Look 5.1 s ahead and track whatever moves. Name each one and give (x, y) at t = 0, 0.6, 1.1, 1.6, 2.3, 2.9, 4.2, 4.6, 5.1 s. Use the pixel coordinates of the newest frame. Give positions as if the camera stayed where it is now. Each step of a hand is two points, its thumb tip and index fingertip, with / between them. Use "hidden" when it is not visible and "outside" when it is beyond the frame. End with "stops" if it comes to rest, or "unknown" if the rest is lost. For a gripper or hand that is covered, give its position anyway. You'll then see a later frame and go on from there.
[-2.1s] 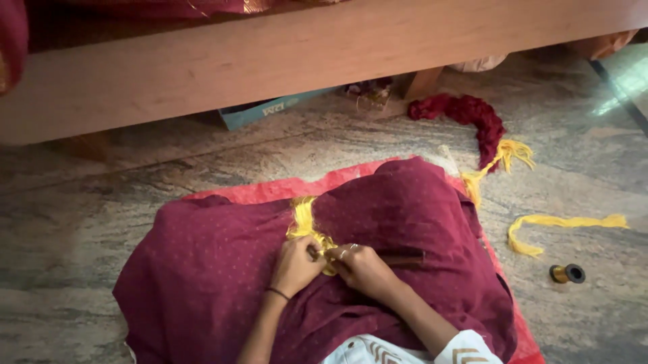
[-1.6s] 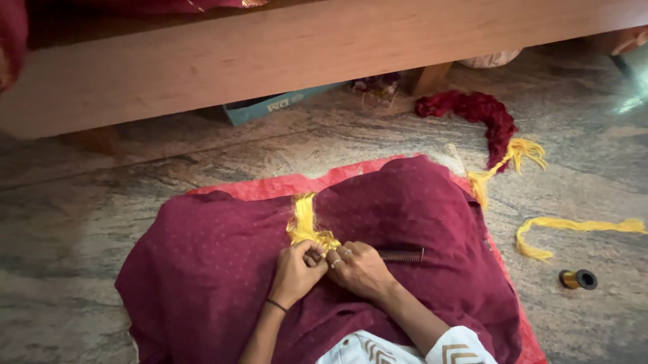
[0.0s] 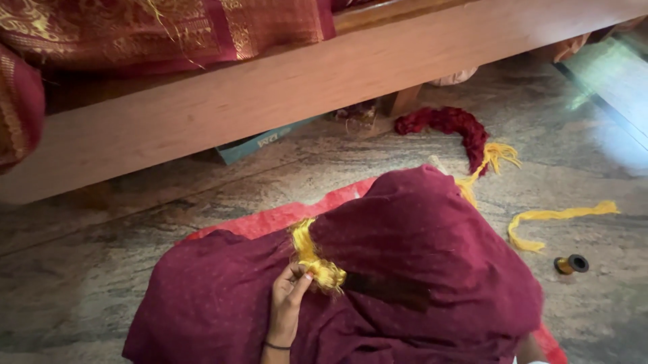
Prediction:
yellow silk thread bundle: (314, 262) (312, 265) (319, 264) (316, 258) (335, 255) (343, 253) (347, 235) (346, 228) (361, 229)
left hand: (311, 274)/(311, 273) (307, 278)/(308, 276) (316, 274)/(315, 273) (324, 273)/(322, 271) (346, 257)/(341, 256) (333, 247)/(335, 245) (328, 232)/(325, 224) (335, 227)/(332, 213) (350, 254)/(348, 233)

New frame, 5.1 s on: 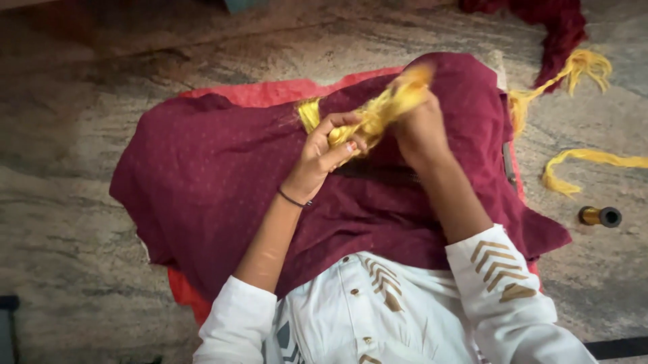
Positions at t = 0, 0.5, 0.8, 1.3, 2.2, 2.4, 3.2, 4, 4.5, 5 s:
yellow silk thread bundle: (373, 118) (352, 140) (349, 137) (368, 122) (416, 131) (399, 147) (366, 151) (348, 158) (344, 153) (292, 152)
dark brown comb: (380, 172) (380, 172) (380, 172) (380, 172) (380, 172) (380, 172) (570, 84) (600, 94) (483, 108) (456, 139)
left hand: (351, 146)/(355, 120) (360, 142)/(369, 130) (349, 134)/(357, 113) (280, 141)/(280, 115) (305, 145)/(311, 138) (299, 161)/(302, 150) (247, 177)/(244, 150) (250, 179)/(250, 164) (254, 137)/(254, 118) (161, 134)/(151, 119)
right hand: (393, 94)/(389, 90) (381, 99)/(378, 89) (375, 141)/(366, 137) (475, 107)/(483, 132) (552, 87)/(547, 84) (520, 117)/(527, 103) (500, 121)/(509, 117) (586, 105)/(594, 79) (415, 128)/(416, 97) (436, 148)/(447, 136)

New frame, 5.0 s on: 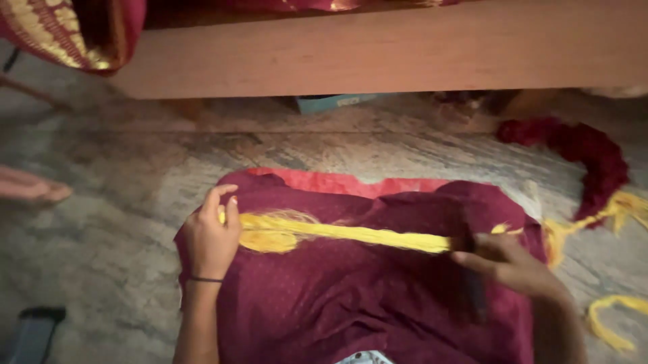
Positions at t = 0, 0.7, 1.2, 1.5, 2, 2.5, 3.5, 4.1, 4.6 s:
yellow silk thread bundle: (329, 232) (371, 238) (329, 241) (352, 248) (362, 235) (363, 241) (355, 260) stops
dark brown comb: (466, 258) (525, 270) (488, 252) (518, 239) (436, 236) (511, 203) (483, 213) (492, 201) hidden
left hand: (235, 198)/(233, 186) (254, 211)/(259, 202) (238, 231)/(229, 209) (362, 249)/(359, 223) (361, 220)/(367, 212) (363, 231)/(363, 221) (341, 261)/(350, 245) (338, 261)/(349, 243) (338, 256)/(349, 245)
right hand: (462, 256)/(476, 247) (518, 257)/(517, 261) (483, 240)/(482, 242) (512, 225)/(517, 225) (461, 254)/(458, 243) (484, 220)/(480, 221) (505, 217)/(503, 213) (512, 208)/(516, 208) (500, 227)/(501, 228)

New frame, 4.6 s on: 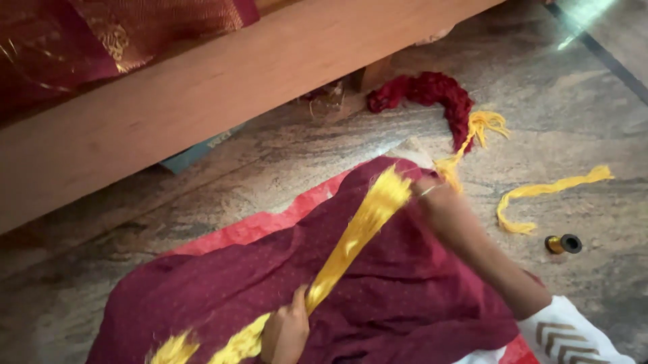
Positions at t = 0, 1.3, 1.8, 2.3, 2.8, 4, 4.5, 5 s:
dark brown comb: hidden (413, 166) (400, 194) (385, 200) hidden (410, 153) (388, 208) (354, 238)
left hand: (300, 306)/(304, 286) (309, 310)/(310, 293) (303, 316)/(299, 280) (302, 315)/(301, 282) (303, 312)/(301, 280) (301, 314)/(298, 307) stops
right hand: (418, 198)/(419, 197) (420, 194)/(417, 185) (419, 200)/(418, 204) (410, 191)/(410, 187) (404, 194)/(399, 188) (418, 176)/(423, 184) (414, 203)/(410, 206) (384, 249)/(376, 236)

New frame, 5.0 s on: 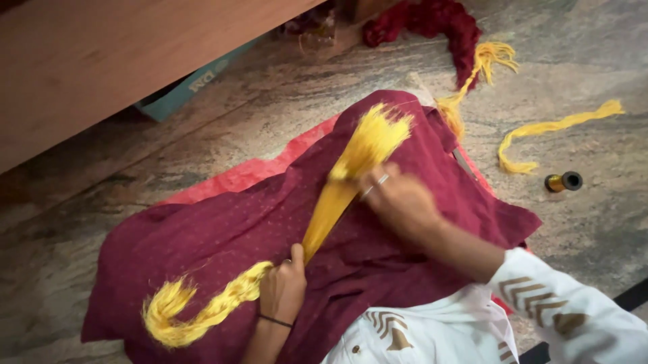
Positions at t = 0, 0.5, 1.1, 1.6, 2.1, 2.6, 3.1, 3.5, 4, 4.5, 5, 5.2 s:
dark brown comb: (352, 182) (361, 177) (348, 198) (392, 145) (469, 106) (340, 229) (443, 117) (386, 174) (359, 207) (436, 114) (402, 143) (414, 145)
right hand: (384, 193)/(375, 180) (394, 186)/(376, 172) (382, 198)/(362, 184) (407, 159)/(398, 145) (469, 109)/(466, 94) (373, 233)/(361, 219) (448, 158)/(448, 158) (425, 186)/(404, 171) (396, 212)/(384, 198) (437, 147)/(435, 142) (425, 145)/(417, 136) (420, 150)/(412, 139)

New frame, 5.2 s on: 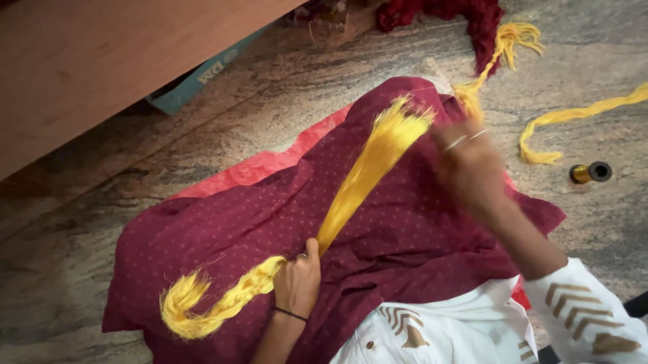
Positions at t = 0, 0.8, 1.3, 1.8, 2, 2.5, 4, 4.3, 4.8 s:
yellow silk thread bundle: (324, 241) (321, 245) (322, 246) (322, 244) (324, 244) (324, 245) (322, 246) (323, 246) (316, 255)
dark brown comb: (433, 136) (435, 139) (408, 150) (414, 154) (417, 132) (430, 118) (440, 128) (444, 91) (426, 181)
right hand: (439, 141)/(431, 129) (442, 142)/(440, 135) (426, 161)/(426, 151) (428, 150)/(425, 143) (428, 154)/(422, 147) (440, 130)/(437, 129) (445, 136)/(436, 127) (458, 126)/(454, 118) (449, 186)/(449, 192)

